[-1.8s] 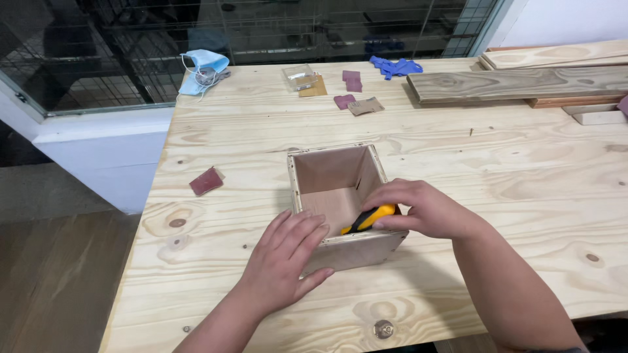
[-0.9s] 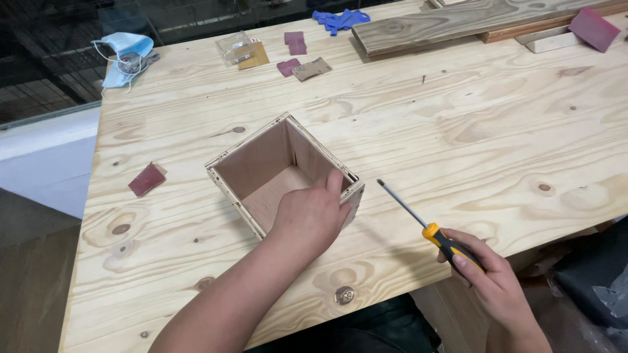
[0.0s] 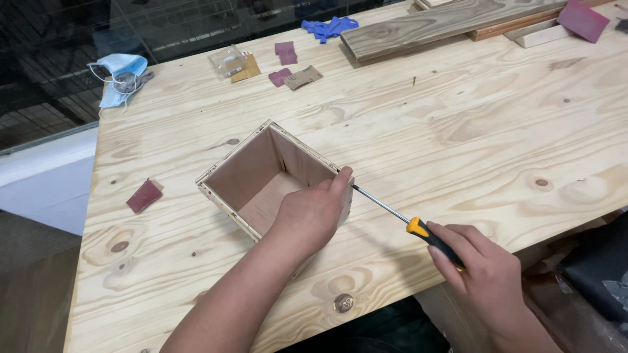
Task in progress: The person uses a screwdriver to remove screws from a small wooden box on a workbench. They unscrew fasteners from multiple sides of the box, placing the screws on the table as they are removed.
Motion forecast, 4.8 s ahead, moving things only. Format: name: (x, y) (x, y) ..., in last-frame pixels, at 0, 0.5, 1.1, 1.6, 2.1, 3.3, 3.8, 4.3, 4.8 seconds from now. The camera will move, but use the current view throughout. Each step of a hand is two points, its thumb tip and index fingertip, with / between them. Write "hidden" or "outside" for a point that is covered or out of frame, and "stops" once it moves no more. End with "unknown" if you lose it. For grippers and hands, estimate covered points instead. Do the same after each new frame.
small open wooden box: (277, 194) (277, 193) (275, 190) (270, 186) (266, 184) stops
yellow and black screwdriver: (415, 226) (417, 222) (409, 229) (398, 231) (394, 237) (408, 237) (390, 238) stops
left hand: (323, 209)/(345, 168) (338, 201)/(346, 167) (332, 203)/(343, 168) (323, 202)/(336, 169) (323, 200)/(333, 169) (338, 181)/(338, 183) (339, 183)/(333, 177) (342, 180)/(338, 179) (343, 179)/(338, 178)
right hand: (434, 244)/(431, 225) (439, 242)/(440, 228) (431, 250)/(432, 237) (426, 255)/(418, 234) (421, 253)/(412, 248) (428, 263)/(429, 243) (407, 261)/(407, 244) (407, 260)/(407, 245) (413, 254)/(405, 243)

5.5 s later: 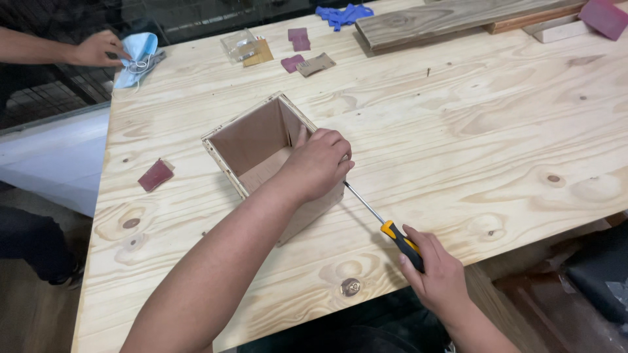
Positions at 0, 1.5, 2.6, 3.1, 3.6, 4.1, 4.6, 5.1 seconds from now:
yellow and black screwdriver: (389, 227) (389, 217) (392, 211) (395, 209) (393, 209) (396, 210) (391, 214) (406, 213)
left hand: (353, 163)/(347, 162) (328, 160)/(345, 143) (323, 160)/(345, 144) (327, 157)/(344, 145) (329, 157)/(340, 144) (330, 160)/(341, 146) (329, 157)/(339, 145) (326, 156)/(343, 144)
right hand: (402, 256)/(406, 229) (402, 236)/(401, 229) (404, 233)/(409, 214) (413, 224)/(409, 214) (408, 227)/(408, 212) (416, 228)/(415, 217) (419, 231)/(410, 222) (428, 234)/(419, 234)

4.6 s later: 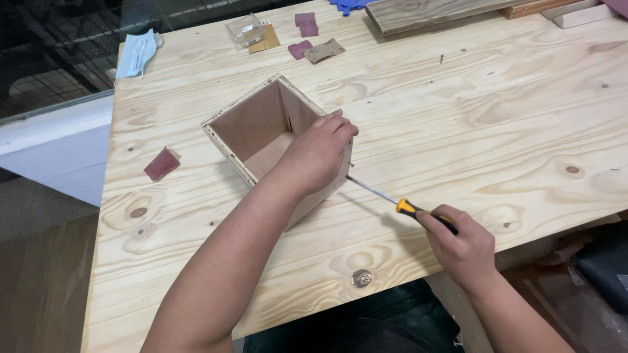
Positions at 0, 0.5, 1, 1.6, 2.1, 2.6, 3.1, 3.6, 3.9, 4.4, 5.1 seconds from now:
yellow and black screwdriver: (403, 206) (418, 205) (403, 209) (404, 205) (405, 202) (404, 201) (403, 199) (432, 170) (367, 145) (365, 150) (364, 151)
small dark screw: (351, 165) (351, 165) (351, 165) (351, 165) (351, 164) (349, 163) (347, 162) (344, 158) (343, 156) stops
right hand: (432, 224)/(423, 214) (441, 227)/(431, 227) (427, 224)/(413, 227) (428, 220)/(412, 226) (419, 233)/(431, 206) (421, 224)/(427, 195) (420, 220)/(420, 201) (404, 187)/(407, 187) (342, 152)/(344, 159) (342, 161)/(349, 156) (345, 155)/(341, 165)

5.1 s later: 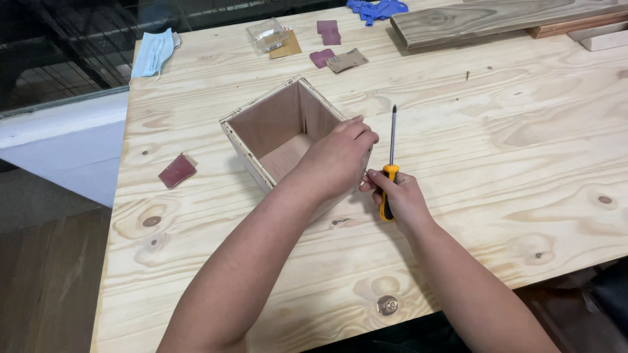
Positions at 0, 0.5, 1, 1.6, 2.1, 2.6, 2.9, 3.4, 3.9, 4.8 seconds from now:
yellow and black screwdriver: (391, 170) (401, 170) (390, 174) (388, 171) (394, 170) (407, 166) (389, 169) (416, 215) (402, 222) (399, 219)
small dark screw: (366, 173) (370, 172) (366, 173) (362, 173) (363, 173) (375, 172) (378, 175) (378, 183) stops
left hand: (362, 157)/(370, 143) (370, 172)/(378, 139) (362, 174)/(374, 141) (359, 156)/(365, 145) (357, 155)/(367, 145) (354, 153)/(365, 141) (354, 156)/(366, 130) (351, 158)/(351, 123) (351, 156)/(353, 128) (352, 156)/(355, 127)
right hand: (370, 172)/(365, 182) (372, 175)/(375, 177) (364, 179)/(371, 181) (365, 173)/(362, 183) (363, 176)/(372, 178) (378, 178)/(382, 177) (383, 181)/(386, 178) (426, 227)/(420, 216) (408, 230)/(396, 234) (404, 232)/(406, 216)

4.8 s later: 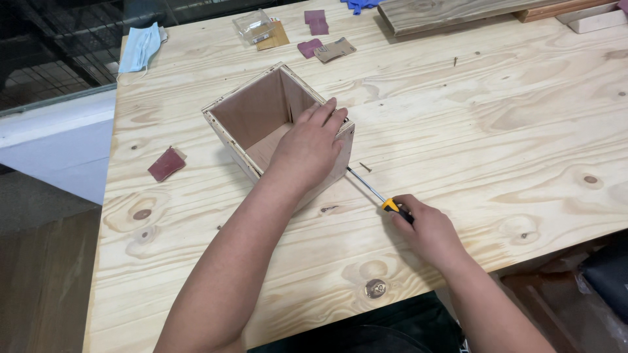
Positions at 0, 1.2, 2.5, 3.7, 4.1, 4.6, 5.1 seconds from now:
left hand: (339, 141)/(342, 112) (326, 151)/(339, 121) (371, 187)/(375, 194) (330, 137)/(314, 143) stops
right hand: (393, 216)/(396, 201) (388, 216)/(396, 204) (412, 218)/(397, 219) (409, 223)/(411, 202) (410, 216)/(411, 203) stops

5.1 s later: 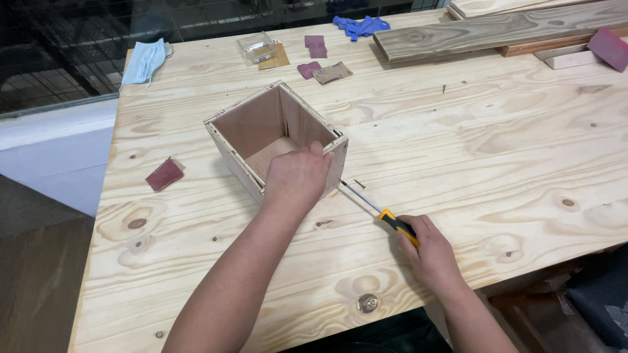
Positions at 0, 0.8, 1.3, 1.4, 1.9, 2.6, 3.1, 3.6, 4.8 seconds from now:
right hand: (399, 234)/(401, 220) (388, 234)/(395, 224) (383, 235)/(398, 223) (389, 232)/(395, 229) (390, 231)/(397, 224) (392, 234)/(397, 218) (386, 233)/(400, 222) (389, 230)/(397, 223) (393, 233)/(404, 221)

